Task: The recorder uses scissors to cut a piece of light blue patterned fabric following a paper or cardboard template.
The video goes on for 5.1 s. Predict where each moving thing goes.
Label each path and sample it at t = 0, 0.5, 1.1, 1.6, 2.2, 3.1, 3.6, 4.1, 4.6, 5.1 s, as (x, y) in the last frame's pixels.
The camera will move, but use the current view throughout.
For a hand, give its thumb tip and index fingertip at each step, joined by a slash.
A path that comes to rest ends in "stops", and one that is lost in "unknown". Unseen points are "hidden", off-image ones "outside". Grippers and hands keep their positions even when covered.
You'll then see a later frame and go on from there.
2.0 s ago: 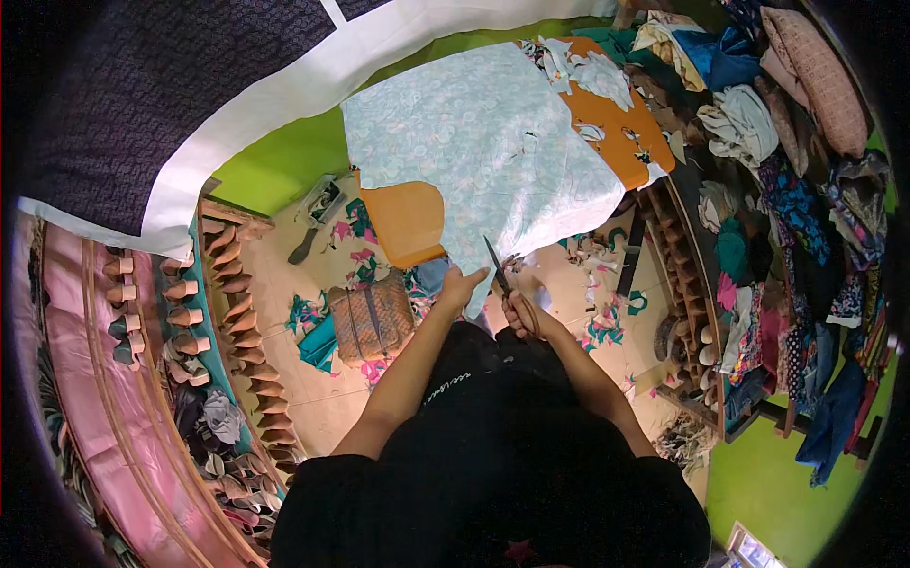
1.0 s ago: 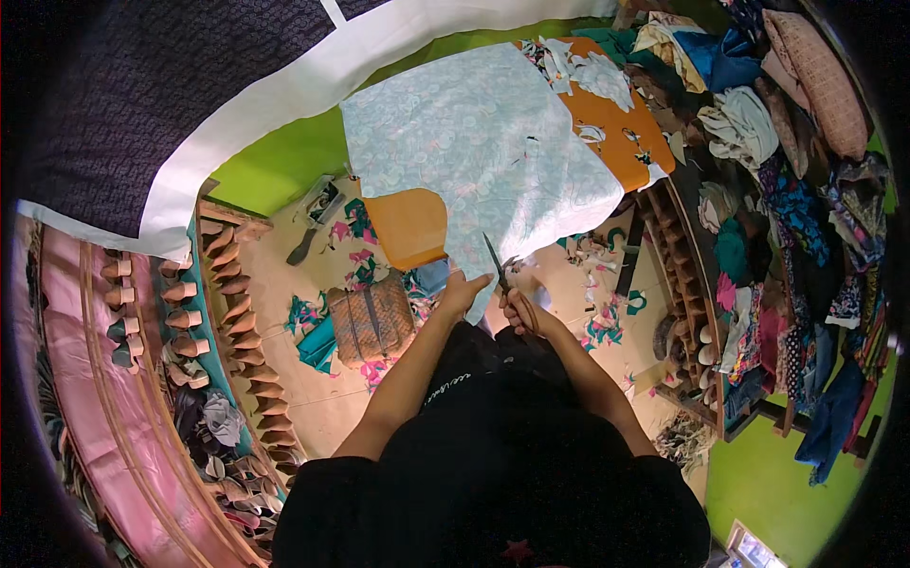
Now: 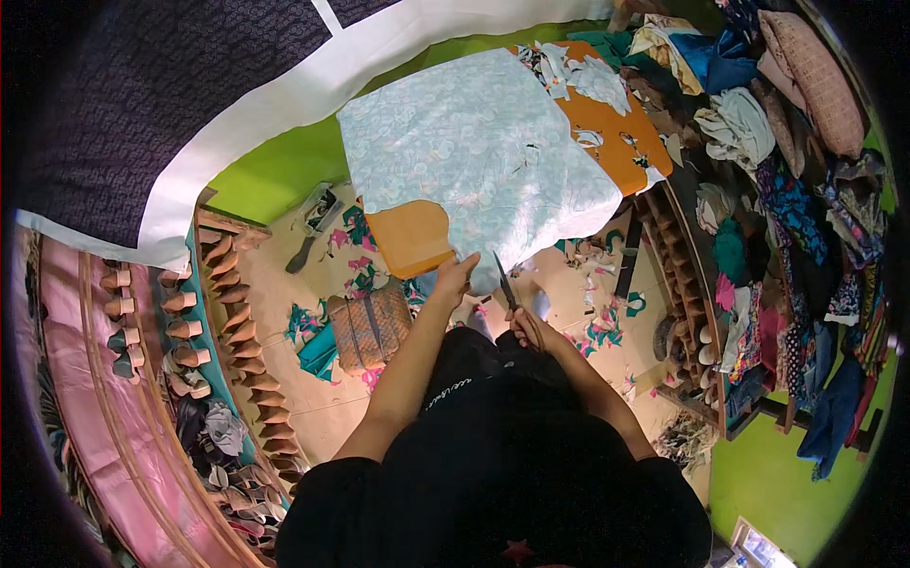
left hand: (480, 255)/(470, 263) (484, 258)/(481, 255) (496, 265)/(489, 260) (493, 264)/(489, 264) (496, 268)/(492, 266) (507, 276)/(498, 265) (507, 273)/(498, 265) (503, 274)/(497, 266) stops
right hand: (518, 307)/(510, 321) (518, 281)/(491, 304) (509, 290)/(484, 305) (523, 299)/(484, 309) (513, 301)/(484, 311) (535, 302)/(495, 322) (521, 305)/(496, 321) (525, 303)/(501, 324) (523, 299)/(506, 319) (525, 295)/(512, 312)

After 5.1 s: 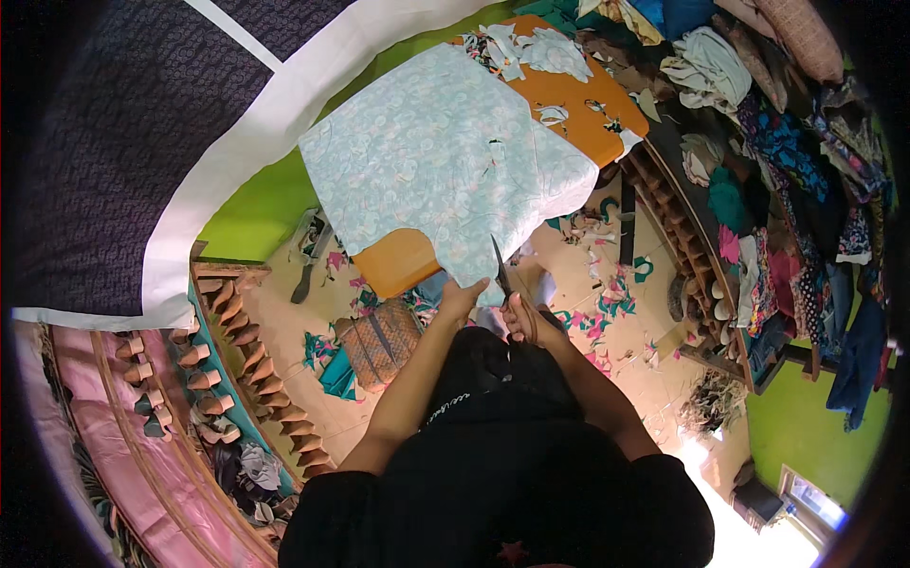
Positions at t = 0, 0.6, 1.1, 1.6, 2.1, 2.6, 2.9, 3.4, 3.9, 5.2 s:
large tailor's scissors: (506, 285) (511, 278) (508, 269) (508, 265) (508, 264) (502, 265) (508, 266) (509, 268) (506, 272) (520, 270)
left hand: (486, 278)/(479, 269) (485, 280)/(479, 268) (484, 284)/(474, 270) (485, 283)/(476, 272) (485, 268)/(467, 264) (488, 269)/(477, 264) (490, 269)/(479, 263) (484, 273)/(470, 266) (484, 272)/(477, 269) (468, 268)/(468, 267)
right hand: (513, 291)/(505, 310) (517, 284)/(518, 305) (517, 273)/(529, 291) (518, 264)/(538, 281) (519, 258)/(536, 283) (511, 257)/(530, 284) (517, 258)/(534, 285) (520, 262)/(535, 285) (511, 266)/(526, 291) (529, 260)/(536, 294)

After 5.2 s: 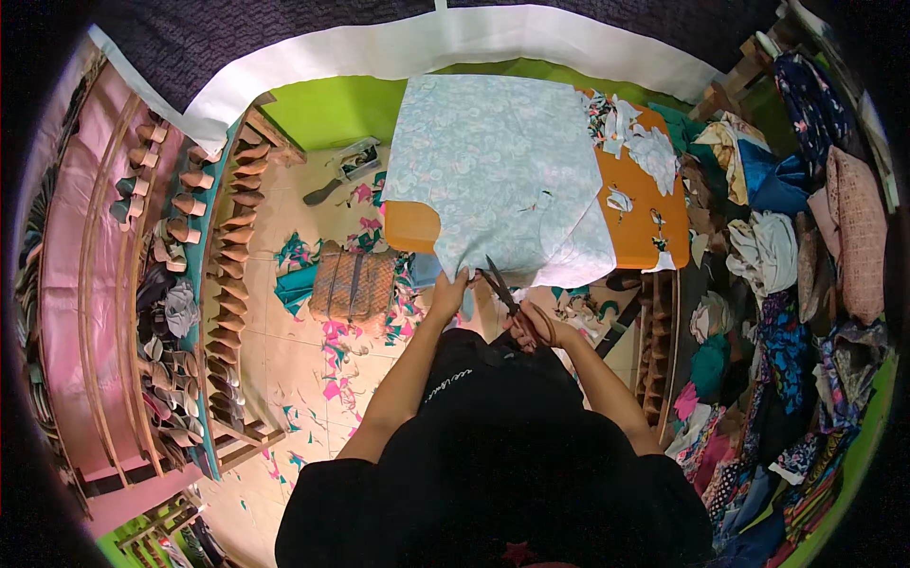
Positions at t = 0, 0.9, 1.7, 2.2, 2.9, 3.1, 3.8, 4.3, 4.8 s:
large tailor's scissors: (509, 300) (507, 311) (487, 290) (488, 294) (488, 292) (486, 289) (486, 287) (485, 283) (491, 291)
left hand: (468, 270)/(469, 269) (462, 268)/(461, 261) (461, 276)/(469, 275) (457, 276)/(466, 277) (461, 274)/(469, 281) (460, 275)/(469, 280) (464, 277)/(472, 285) (470, 281)/(477, 291) (462, 274)/(460, 269)
right hand: (522, 296)/(507, 328) (522, 311)/(506, 343) (500, 293)/(490, 318) (500, 299)/(496, 321) (498, 295)/(501, 324) (493, 291)/(498, 314) (492, 287)/(499, 314) (490, 283)/(497, 315) (493, 296)/(497, 315)

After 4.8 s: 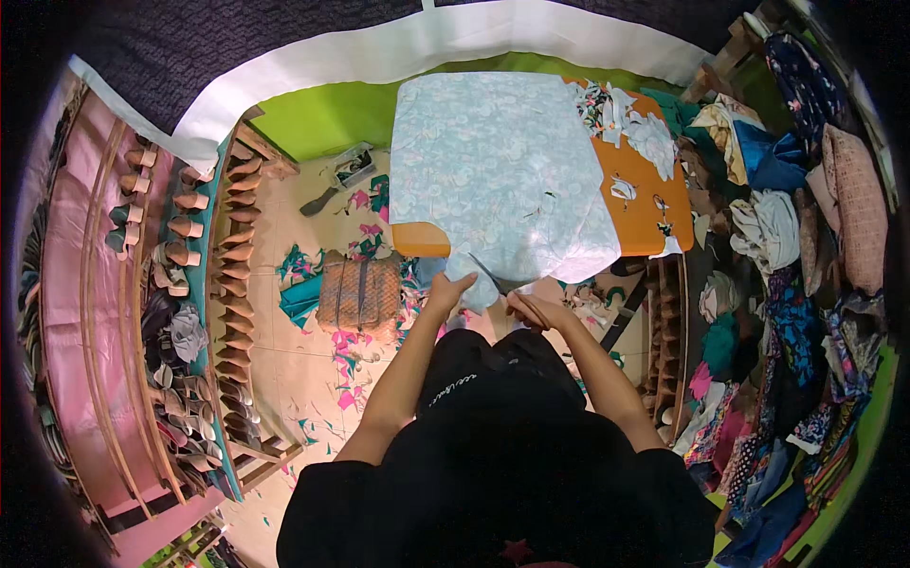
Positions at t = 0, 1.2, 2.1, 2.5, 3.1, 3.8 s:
large tailor's scissors: (505, 290) (496, 287) (495, 286) (492, 286) (503, 306) (484, 328)
left hand: (474, 275)/(471, 270) (476, 286)/(468, 277) (476, 294)/(470, 281) (476, 291)/(469, 280) (461, 266)/(461, 262) (461, 288)/(468, 286)
right hand: (508, 295)/(513, 313) (505, 283)/(507, 312) (503, 291)/(507, 315) (498, 292)/(502, 314) (510, 312)/(500, 328) (480, 341)/(481, 344)

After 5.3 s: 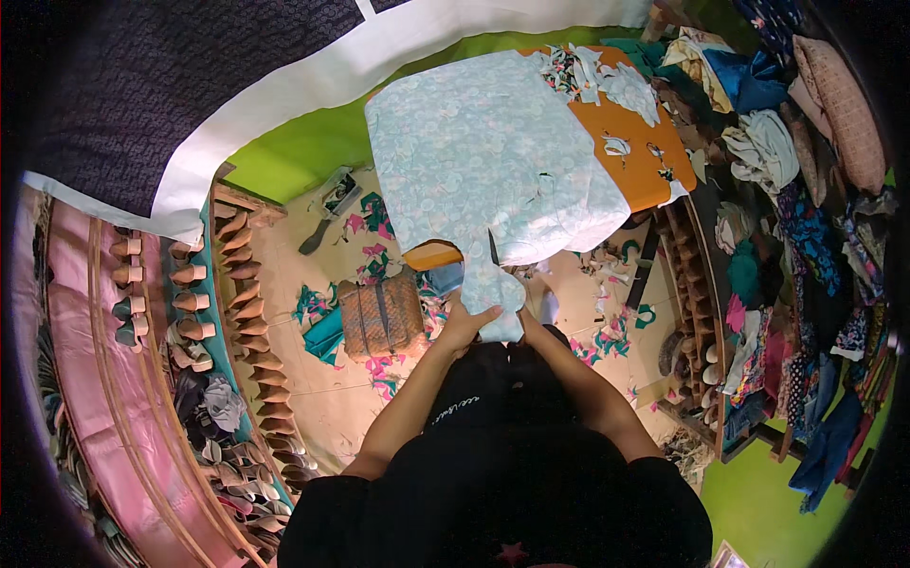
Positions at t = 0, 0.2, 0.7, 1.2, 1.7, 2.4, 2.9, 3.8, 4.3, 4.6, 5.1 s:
large tailor's scissors: (496, 260) (497, 256) (501, 278) (493, 270) (487, 268) (486, 266) (488, 268) (490, 273) stops
left hand: (500, 310)/(490, 290) (492, 284)/(488, 288) (483, 265)/(487, 271) (478, 279)/(478, 281) (476, 280)/(470, 283) (474, 279)/(470, 282) (475, 278)/(470, 282) (477, 280)/(475, 284) (478, 280)/(475, 286) (480, 281)/(476, 287) (481, 286)/(470, 294)
right hand: (495, 303)/(486, 292) (495, 298)/(488, 283) (502, 288)/(498, 306) (494, 303)/(481, 307) (490, 306)/(477, 314) (493, 297)/(475, 303) (491, 303)/(476, 315) (496, 288)/(474, 299) (502, 279)/(471, 292) (503, 277)/(472, 293) (503, 276)/(479, 285)

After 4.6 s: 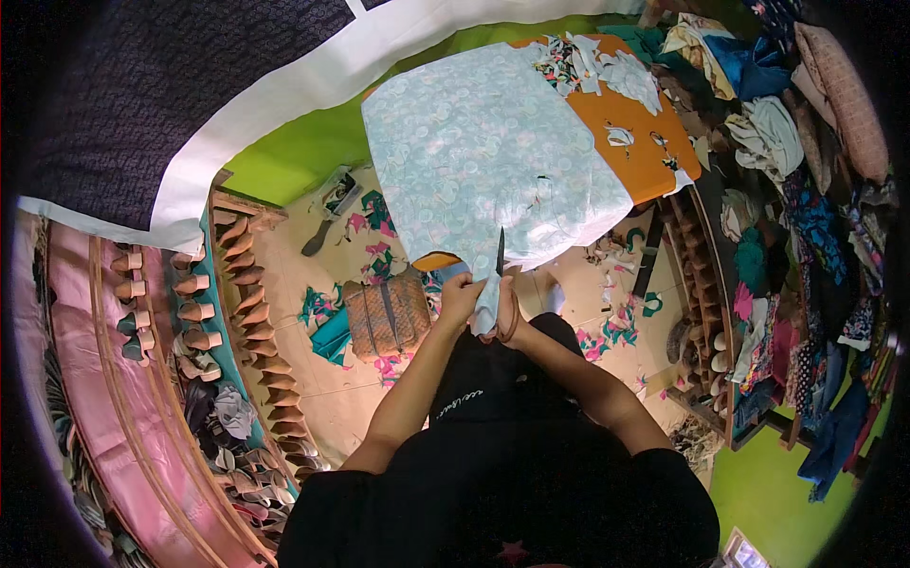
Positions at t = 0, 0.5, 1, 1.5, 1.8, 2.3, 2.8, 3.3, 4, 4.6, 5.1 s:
large tailor's scissors: (500, 271) (502, 273) (508, 267) (513, 257) (507, 250) (504, 247) (508, 248) (509, 250) (511, 232) (507, 233) (505, 236)
left hand: (485, 279)/(481, 286) (487, 284)/(476, 294) (483, 283)/(477, 285) (480, 273)/(479, 272) (491, 274)/(489, 280) (489, 268)/(489, 269) (480, 274)/(480, 270) (477, 277)/(478, 272) (476, 266)/(471, 266) (478, 275)/(465, 278) (479, 279)/(468, 281)
right hand: (509, 275)/(478, 292) (509, 274)/(485, 283) (512, 271)/(509, 290) (524, 259)/(531, 288) (519, 249)/(524, 277) (513, 246)/(522, 271) (522, 236)/(523, 275) (522, 243)/(531, 275) (513, 221)/(543, 238) (510, 224)/(543, 232) (503, 226)/(540, 228)

